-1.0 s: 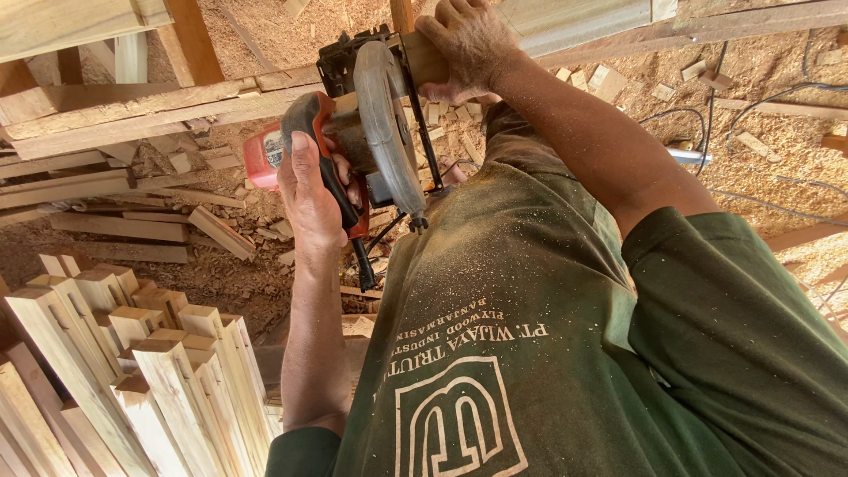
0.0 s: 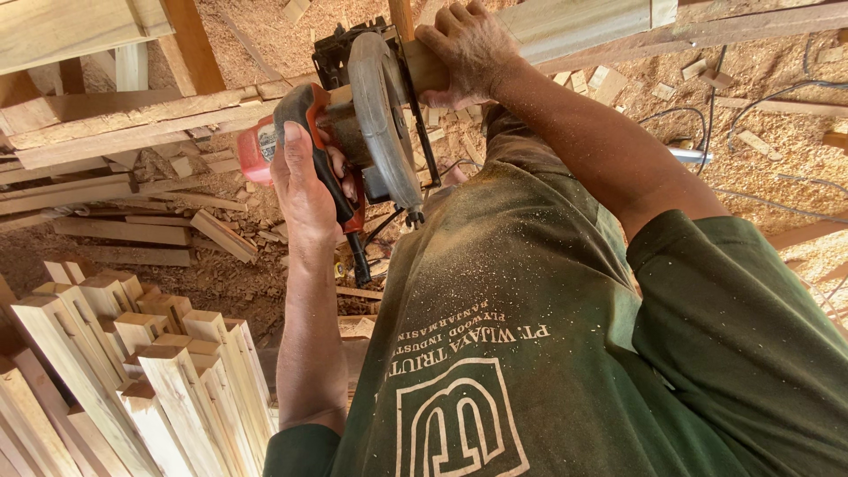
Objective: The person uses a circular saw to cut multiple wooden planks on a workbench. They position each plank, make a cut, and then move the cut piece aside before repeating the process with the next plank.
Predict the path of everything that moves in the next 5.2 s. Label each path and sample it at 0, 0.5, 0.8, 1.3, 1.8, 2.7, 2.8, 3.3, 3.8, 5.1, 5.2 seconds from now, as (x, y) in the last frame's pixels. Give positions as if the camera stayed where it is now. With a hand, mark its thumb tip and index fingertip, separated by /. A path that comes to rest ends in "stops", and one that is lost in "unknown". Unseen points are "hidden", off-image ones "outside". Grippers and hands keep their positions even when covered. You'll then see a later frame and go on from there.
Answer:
red and grey circular saw: (342, 133) (336, 119) (334, 115) (331, 100) (324, 71) (353, 156) (354, 153) (348, 128) (334, 89) (334, 160) (345, 160)
left hand: (288, 127)/(314, 96) (279, 117)/(307, 90) (277, 113)/(306, 83) (270, 90)/(309, 74) (256, 48)/(302, 58) (299, 156)/(332, 130) (299, 157)/(332, 136) (291, 123)/(313, 92) (269, 72)/(308, 53) (277, 162)/(312, 136) (290, 164)/(322, 139)

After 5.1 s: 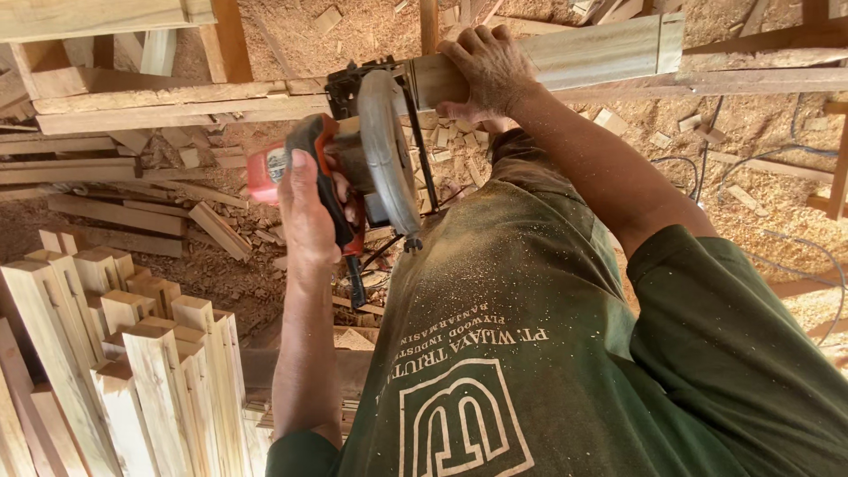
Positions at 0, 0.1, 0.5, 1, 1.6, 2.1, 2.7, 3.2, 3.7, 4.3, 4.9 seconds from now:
red and grey circular saw: (347, 159) (356, 161) (369, 160) (367, 145) (361, 94) (325, 66) (285, 210) (277, 236) (311, 187) (428, 57) (434, 21)
pale wooden plank with notched ends: (541, 62) (544, 62) (549, 63) (551, 66) (552, 64) (549, 69) (535, 63) (523, 78) (574, 68) (711, 88) (739, 100)
left hand: (294, 153)/(328, 135) (306, 157)/(337, 139) (325, 155)/(355, 143) (321, 138)/(356, 137) (307, 72)/(336, 59) (253, 48)/(302, 60) (219, 219)/(237, 191) (213, 250)/(236, 218) (253, 187)/(281, 159) (374, 21)/(390, 39) outside
right hand: (448, 116)/(445, 46) (448, 117)/(445, 47) (445, 120)/(445, 51) (443, 120)/(446, 54) (444, 123)/(449, 54) (447, 117)/(450, 54) (449, 103)/(435, 38) (530, 73)/(528, 86) (612, 80)/(569, 75) (725, 121)/(679, 106) (800, 89)/(720, 72)

